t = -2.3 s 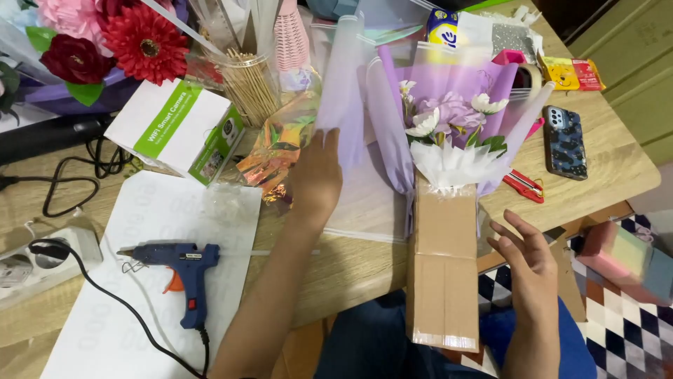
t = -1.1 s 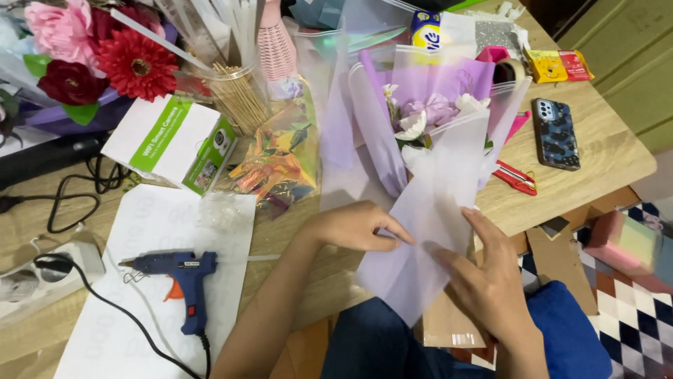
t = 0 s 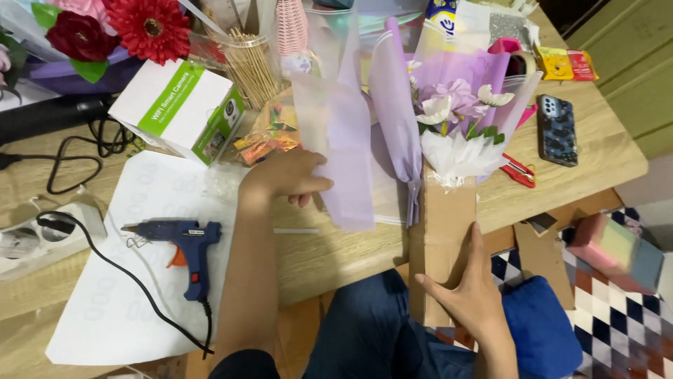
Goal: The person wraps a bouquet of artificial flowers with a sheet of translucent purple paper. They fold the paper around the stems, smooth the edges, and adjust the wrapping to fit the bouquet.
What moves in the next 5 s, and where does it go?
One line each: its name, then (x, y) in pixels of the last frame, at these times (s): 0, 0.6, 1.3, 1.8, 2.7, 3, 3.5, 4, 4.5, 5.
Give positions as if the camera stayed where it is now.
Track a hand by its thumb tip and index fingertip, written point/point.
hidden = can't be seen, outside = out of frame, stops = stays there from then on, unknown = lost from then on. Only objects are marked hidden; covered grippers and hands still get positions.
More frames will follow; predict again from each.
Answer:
bouquet of artificial flowers with cardboard base: (452, 163) (555, 242) (427, 99) (380, 97) (387, 86) (374, 50) stops
folded translucent purple paper sheet: (345, 147) (380, 172) (371, 155) (337, 172) stops
translucent purple wrapping paper sheet: hidden hidden hidden hidden outside (489, 23) (415, 121) (453, 142) (556, 81) outside
left hand: (323, 188)/(314, 188) (377, 177)/(361, 150) (372, 126)/(359, 98) (419, 157)/(393, 115) (424, 143)/(422, 126) (417, 100)/(410, 107) (380, 167)/(339, 174) (442, 168)/(409, 147) (522, 82)/(483, 73) outside/(643, 167)
right hand: (417, 273)/(478, 224) outside/(555, 337) (438, 215)/(475, 154) (461, 39)/(448, 30) outside (487, 92)/(474, 76) (502, 175)/(490, 132) (505, 168)/(490, 166) (624, 143)/(613, 129) outside

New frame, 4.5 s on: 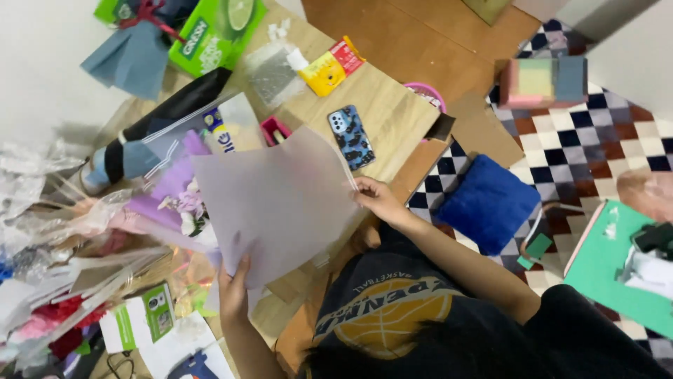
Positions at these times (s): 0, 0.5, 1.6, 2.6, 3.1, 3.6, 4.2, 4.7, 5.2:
translucent purple wrapping paper sheet: (279, 205) (430, 163) (484, 105) (337, 217) (367, 183) (287, 192) (264, 211) (284, 224) (254, 236)
left hand: (246, 255)/(236, 237) (406, 184)/(395, 168) (540, 137)/(497, 125) (305, 265)/(312, 244) (319, 254)/(304, 236) (271, 284)/(228, 280) (268, 272)/(250, 265) (242, 291)/(250, 283) (212, 298)/(205, 295)
right hand: (351, 194)/(342, 186) (464, 183)/(463, 173) (500, 137)/(481, 133) (336, 204)/(326, 206) (359, 140)/(349, 138) (347, 113)/(330, 115) (286, 159)/(275, 157) (286, 153)/(286, 156) (255, 165)/(253, 160)

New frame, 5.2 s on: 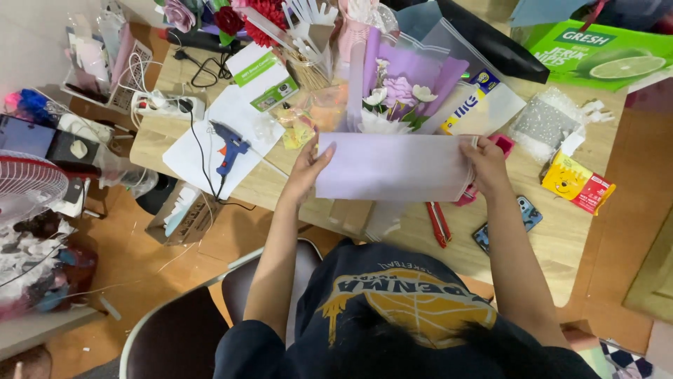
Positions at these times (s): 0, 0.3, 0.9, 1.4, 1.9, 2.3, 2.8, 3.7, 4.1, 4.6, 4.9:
folded translucent purple paper sheet: (336, 156) (337, 153) (339, 145) (301, 153) (335, 142) (365, 184) (368, 190) (371, 189) (313, 136) (292, 112) (330, 100)
translucent purple wrapping paper sheet: (391, 166) (394, 160) (450, 162) (444, 168) (401, 192) (378, 196) (370, 199) (374, 195) (408, 184) (463, 209) (460, 215)
left hand: (327, 150)/(317, 137) (328, 150)/(325, 141) (320, 156)/(309, 145) (267, 133)/(271, 128) (263, 148)/(261, 148) (326, 181)/(323, 176) (315, 171)/(301, 158) (313, 172)/(311, 166) (259, 154)/(248, 152) (275, 154)/(259, 146) (317, 165)/(306, 142)
right hand: (464, 143)/(465, 137) (471, 139)/(467, 149) (544, 163)/(533, 177) (539, 159)/(531, 179) (462, 152)/(459, 160) (447, 161)/(427, 172) (425, 183)/(431, 174) (435, 179)/(434, 182) (467, 181)/(467, 182) (537, 210)/(536, 211) (534, 208)/(529, 217)

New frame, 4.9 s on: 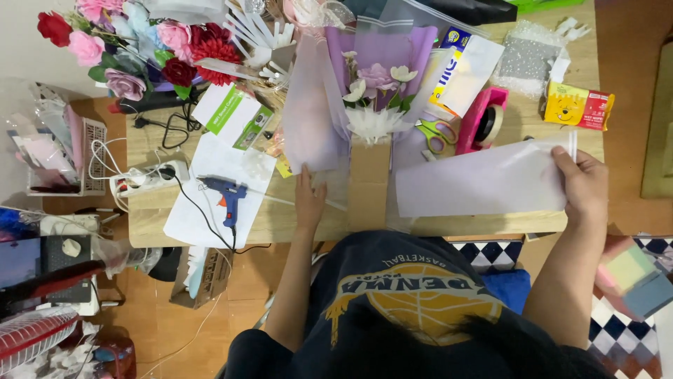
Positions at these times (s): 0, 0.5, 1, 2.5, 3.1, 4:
bouquet of artificial flowers with cardboard base: (373, 121) (373, 121) (373, 121) (542, 120) (574, 114) (540, 111)
folded translucent purple paper sheet: (312, 114) (317, 114) (346, 97) stops
translucent purple wrapping paper sheet: (484, 181) (460, 189) (432, 195) (297, 140) (301, 153) (302, 159)
left hand: (323, 182)/(303, 164) (358, 186)/(342, 173) (390, 207)/(390, 190) (280, 167)/(272, 160) (284, 184)/(280, 175) (282, 182)/(279, 177)
right hand: (558, 149)/(555, 161) (493, 152)/(487, 158) (457, 142)/(445, 138) (494, 186)/(521, 172) (517, 178)/(535, 164) (488, 173)/(510, 159)

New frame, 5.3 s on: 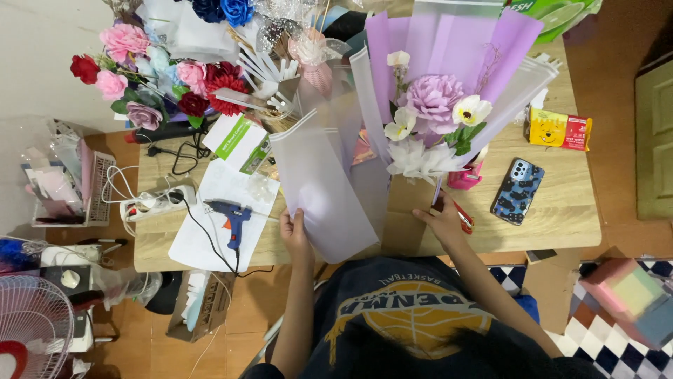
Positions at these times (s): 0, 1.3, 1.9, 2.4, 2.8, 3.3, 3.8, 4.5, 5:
bouquet of artificial flowers with cardboard base: (426, 153) (362, 115) (362, 115) (362, 115) (362, 115) (362, 115) (362, 115) (367, 108) (386, 102)
translucent purple wrapping paper sheet: (321, 189) (356, 180) (367, 161) (377, 212) (444, 243) (405, 202) (378, 195) (389, 200) (389, 199)
left hand: (298, 210)/(296, 207) (336, 194)/(332, 185) (362, 203)/(335, 178) (359, 237)/(301, 177) (373, 223)/(363, 179) (357, 191)/(354, 181) (339, 175)/(326, 160) (376, 173)/(363, 170) (386, 159)/(373, 163)
right hand: (414, 212)/(432, 194) (400, 171)/(404, 162) (409, 164)/(409, 160) (391, 235)/(394, 232) (410, 205)/(411, 209) (414, 152)/(416, 151) (389, 185)/(404, 157) (396, 161)/(409, 160) (395, 165)/(403, 159)

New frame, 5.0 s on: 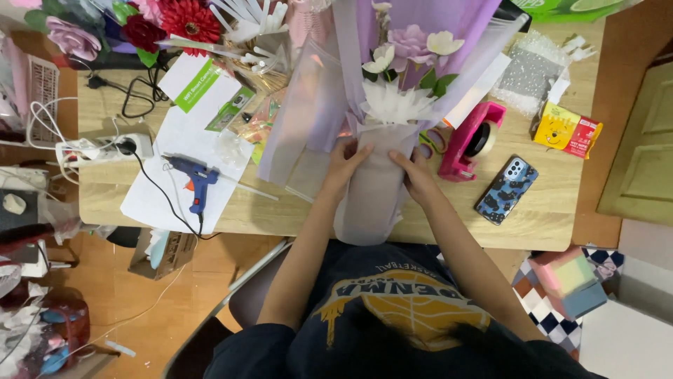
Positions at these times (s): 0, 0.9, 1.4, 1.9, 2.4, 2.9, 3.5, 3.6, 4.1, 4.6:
bouquet of artificial flowers with cardboard base: (394, 105) (459, 166) (438, 145) (428, 154) (422, 152) (418, 140) stops
translucent purple wrapping paper sheet: (373, 184) (427, 206) (430, 222) (321, 208) (312, 160) (318, 156) (308, 157) (308, 147) (314, 143) (319, 163)
left hand: (377, 143)/(362, 139) (416, 194)/(379, 175) (412, 211)/(377, 175) (293, 187)/(254, 174) (300, 123)/(247, 124) (267, 149)/(245, 131) (269, 155)/(252, 135) (262, 153)/(252, 142) (268, 150)/(268, 144) (307, 169)/(303, 164)
right hand: (386, 148)/(396, 139) (476, 163)/(480, 156) (448, 180)/(451, 160) (408, 200)/(421, 177) (378, 247)/(379, 232) (345, 145)/(342, 95) (342, 110)/(341, 104) (356, 95)/(356, 90) (327, 114)/(346, 96) (324, 139)/(329, 132)

